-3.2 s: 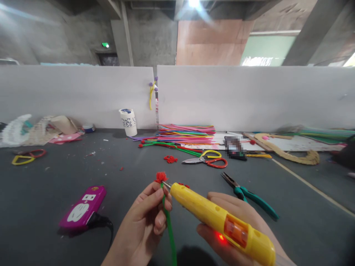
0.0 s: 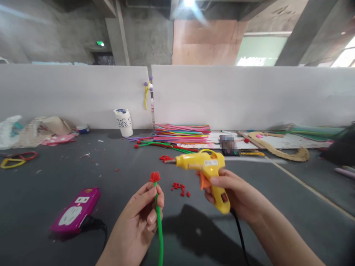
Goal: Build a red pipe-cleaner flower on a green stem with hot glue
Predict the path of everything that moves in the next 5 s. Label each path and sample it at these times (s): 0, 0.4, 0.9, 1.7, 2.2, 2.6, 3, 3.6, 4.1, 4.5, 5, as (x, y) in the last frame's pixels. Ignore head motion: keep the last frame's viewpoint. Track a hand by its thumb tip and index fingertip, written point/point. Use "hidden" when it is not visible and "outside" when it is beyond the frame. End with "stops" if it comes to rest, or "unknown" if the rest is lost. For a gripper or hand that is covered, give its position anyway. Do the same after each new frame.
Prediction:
yellow hot glue gun: (208, 168) hidden hidden hidden hidden (193, 202) (204, 170) (202, 174) stops
red pipe-cleaner flower on green stem: (159, 211) (155, 211) (155, 212) (156, 212) (156, 211) (152, 210) (155, 209) (160, 211) (162, 211) (170, 216) (179, 223)
left hand: (158, 190)/(158, 195) (157, 190)/(154, 192) (156, 190)/(153, 192) (157, 190)/(154, 194) (159, 190)/(154, 193) (154, 187)/(151, 192) (153, 184)/(155, 187) (161, 188)/(161, 192) (164, 189)/(163, 191) (174, 195)/(172, 199) (184, 203)/(180, 208)
right hand: (205, 178)/(199, 180) (186, 217)/(200, 227) (183, 212)/(206, 233) (183, 211)/(206, 233) (185, 216)/(206, 234) (188, 203)/(202, 212) (197, 176)/(198, 178) (184, 197)/(183, 200) (183, 192)/(181, 193) (188, 189)/(185, 191) (186, 193)/(183, 199)

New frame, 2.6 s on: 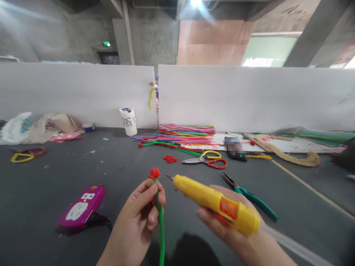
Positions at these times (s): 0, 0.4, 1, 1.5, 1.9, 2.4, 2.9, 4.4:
yellow hot glue gun: (215, 202) (211, 171) (210, 175) stops
red pipe-cleaner flower on green stem: (160, 209) (162, 208) (167, 210) (169, 211) (178, 216) (187, 224) (186, 223) (183, 221)
left hand: (162, 186)/(159, 191) (160, 183)/(162, 186) (168, 187)/(168, 191) (171, 189)/(170, 191) (182, 195)/(179, 199) (192, 203)/(187, 208) (192, 204)/(187, 211) (189, 201)/(184, 211)
right hand: (196, 203)/(211, 214) (203, 177)/(203, 179) (189, 197)/(188, 201) (188, 192)/(186, 193) (195, 189)/(192, 192) (194, 193)/(191, 199) (194, 193)/(190, 200) (194, 200)/(189, 204)

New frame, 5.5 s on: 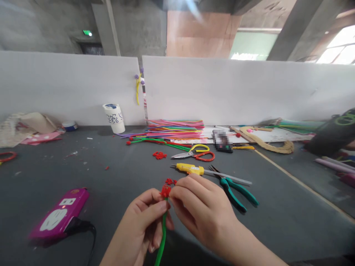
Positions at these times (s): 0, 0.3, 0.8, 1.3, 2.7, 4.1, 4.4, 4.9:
yellow hot glue gun: (192, 170) (192, 170) (192, 170) (192, 170) (229, 174) (204, 227) stops
red pipe-cleaner flower on green stem: (164, 221) (165, 221) (162, 220) (152, 217) hidden (142, 221) (144, 218) (141, 219)
left hand: (172, 197)/(165, 208) (171, 199)/(164, 211) (169, 196)/(166, 208) (162, 195)/(159, 208) unknown
right hand: (174, 197)/(171, 204) (173, 195)/(171, 203) (176, 196)/(170, 202) (187, 180)/(188, 187) (210, 187)/(204, 188) (184, 226)/(207, 246) stops

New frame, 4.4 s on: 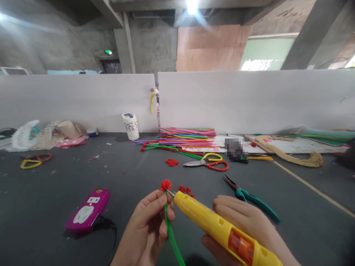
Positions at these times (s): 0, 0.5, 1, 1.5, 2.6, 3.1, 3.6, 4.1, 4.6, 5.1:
yellow hot glue gun: (224, 231) (223, 231) (221, 229) (226, 204) (206, 178) stops
red pipe-cleaner flower on green stem: (167, 218) (166, 217) (166, 217) (162, 215) (172, 220) (175, 221) (181, 222) (182, 224) stops
small red pipe-cleaner petal: hidden hidden hidden hidden hidden (191, 188) (183, 195) (182, 196) hidden hidden
left hand: (173, 196)/(168, 197) (173, 196)/(170, 199) (169, 194)/(168, 198) (162, 190)/(158, 195) (170, 196)/(174, 200) (177, 199)/(178, 205) (186, 201)/(184, 206) (185, 202)/(183, 207) (185, 204)/(183, 206) (184, 205)/(182, 210)
right hand: (204, 228)/(228, 251) (204, 229)/(228, 250) (203, 225)/(225, 246) (206, 205)/(216, 216) (182, 201)/(182, 196) (196, 187)/(190, 188) (190, 195)/(186, 201) (189, 194)/(185, 201) (191, 197)/(187, 205) (189, 197)/(186, 205)

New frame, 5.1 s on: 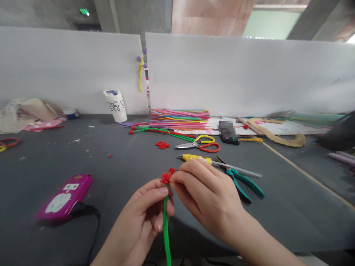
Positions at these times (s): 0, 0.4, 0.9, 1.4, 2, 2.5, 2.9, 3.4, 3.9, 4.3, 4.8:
left hand: (170, 189)/(169, 195) (174, 190)/(168, 195) (172, 190)/(170, 194) (173, 189)/(170, 194) (173, 191)/(170, 192) (166, 184)/(162, 198) (167, 187)/(163, 202) (169, 192)/(168, 197) unknown
right hand: (176, 180)/(173, 190) (177, 184)/(174, 190) (176, 185)/(174, 193) (178, 187)/(174, 190) (180, 185)/(175, 195) (192, 177)/(186, 183) (187, 182)/(187, 193) (162, 212)/(160, 213) unknown

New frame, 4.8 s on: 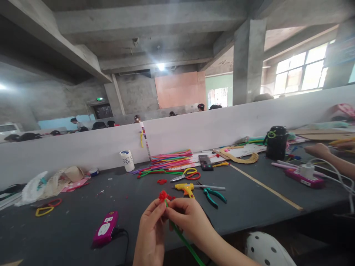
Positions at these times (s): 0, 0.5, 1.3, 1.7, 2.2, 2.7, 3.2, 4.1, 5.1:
red pipe-cleaner flower on green stem: (173, 223) (169, 224) (173, 186) (175, 175) (176, 176) (175, 178) (174, 191) (168, 187) (163, 187)
left hand: (167, 202)/(164, 200) (165, 202)/(167, 201) (170, 184)/(170, 185) (174, 178)/(176, 179) (176, 180)/(177, 182) unknown
right hand: (164, 211)/(171, 223) (170, 201)/(176, 214) (177, 181)/(175, 181) (179, 178)/(177, 177) (181, 178)/(179, 175) (178, 177)/(176, 174) (176, 174)/(176, 176) (167, 185)/(165, 194) (175, 201)/(177, 204)

